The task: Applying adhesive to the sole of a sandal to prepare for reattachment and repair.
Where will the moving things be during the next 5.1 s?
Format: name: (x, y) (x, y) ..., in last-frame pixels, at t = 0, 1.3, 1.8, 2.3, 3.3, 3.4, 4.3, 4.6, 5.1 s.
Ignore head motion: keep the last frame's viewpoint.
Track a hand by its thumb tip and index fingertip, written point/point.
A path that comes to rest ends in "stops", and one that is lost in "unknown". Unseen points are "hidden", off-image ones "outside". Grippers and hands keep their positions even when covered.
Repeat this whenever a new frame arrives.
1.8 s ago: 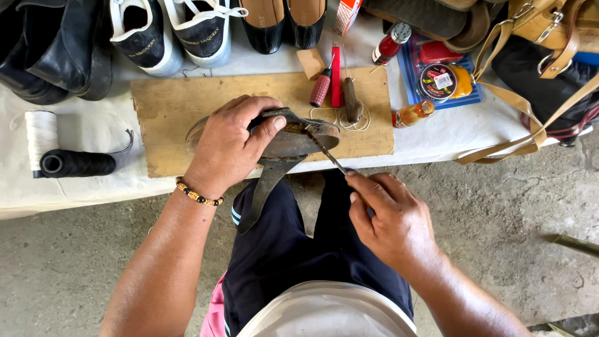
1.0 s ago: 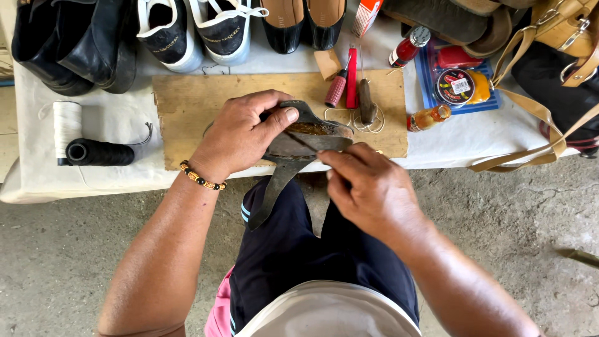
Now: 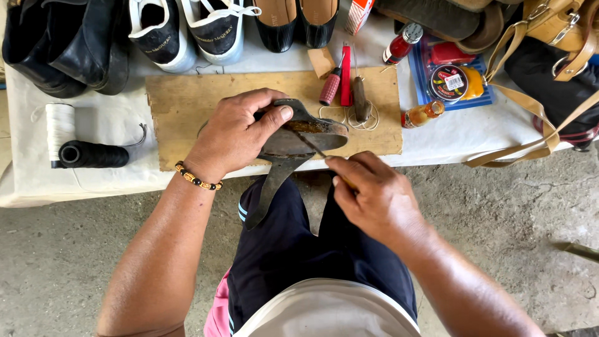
screwdriver with amber handle: (326, 157) (322, 138) (316, 137) (360, 159) (368, 159) stops
right hand: (339, 178)/(327, 162) (336, 151)/(320, 138) (327, 145)/(312, 132) (380, 177)/(366, 161) (382, 179)/(372, 165) (381, 182)/(370, 169) (388, 179)/(372, 165) (382, 181)/(371, 165) (379, 178)/(369, 161)

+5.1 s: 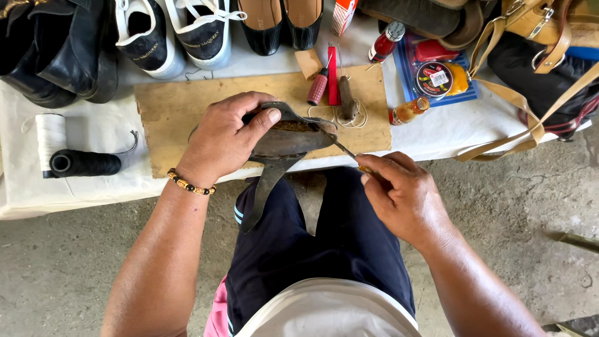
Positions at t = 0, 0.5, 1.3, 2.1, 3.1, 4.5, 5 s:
dark strapped sandal: (273, 139) (272, 138) (271, 138) (272, 138) (271, 140) (270, 134) (271, 114)
screwdriver with amber handle: (355, 157) (355, 155) (370, 139) (369, 124) (375, 125) (367, 170) (335, 172)
left hand: (273, 108)/(278, 102) (276, 107)/(278, 100) (273, 108)/(274, 102) (273, 111)/(274, 105) (274, 115)/(273, 107) (272, 98)/(273, 94) (272, 73)/(270, 65)
right hand: (369, 175)/(357, 158) (369, 173)/(358, 162) (389, 145)/(374, 133) (395, 118)/(376, 113) (394, 117)/(380, 117) (381, 187)/(375, 167) (347, 189)/(343, 175)

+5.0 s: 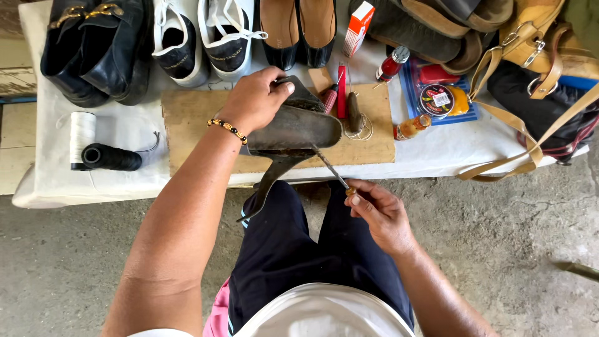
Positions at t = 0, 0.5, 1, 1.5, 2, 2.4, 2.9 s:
left hand: (289, 86)/(288, 79) (247, 110)/(244, 91) (231, 102)/(230, 90) (202, 132)/(207, 119) (205, 133)/(210, 123) (206, 136)/(204, 123) (251, 138)/(237, 119)

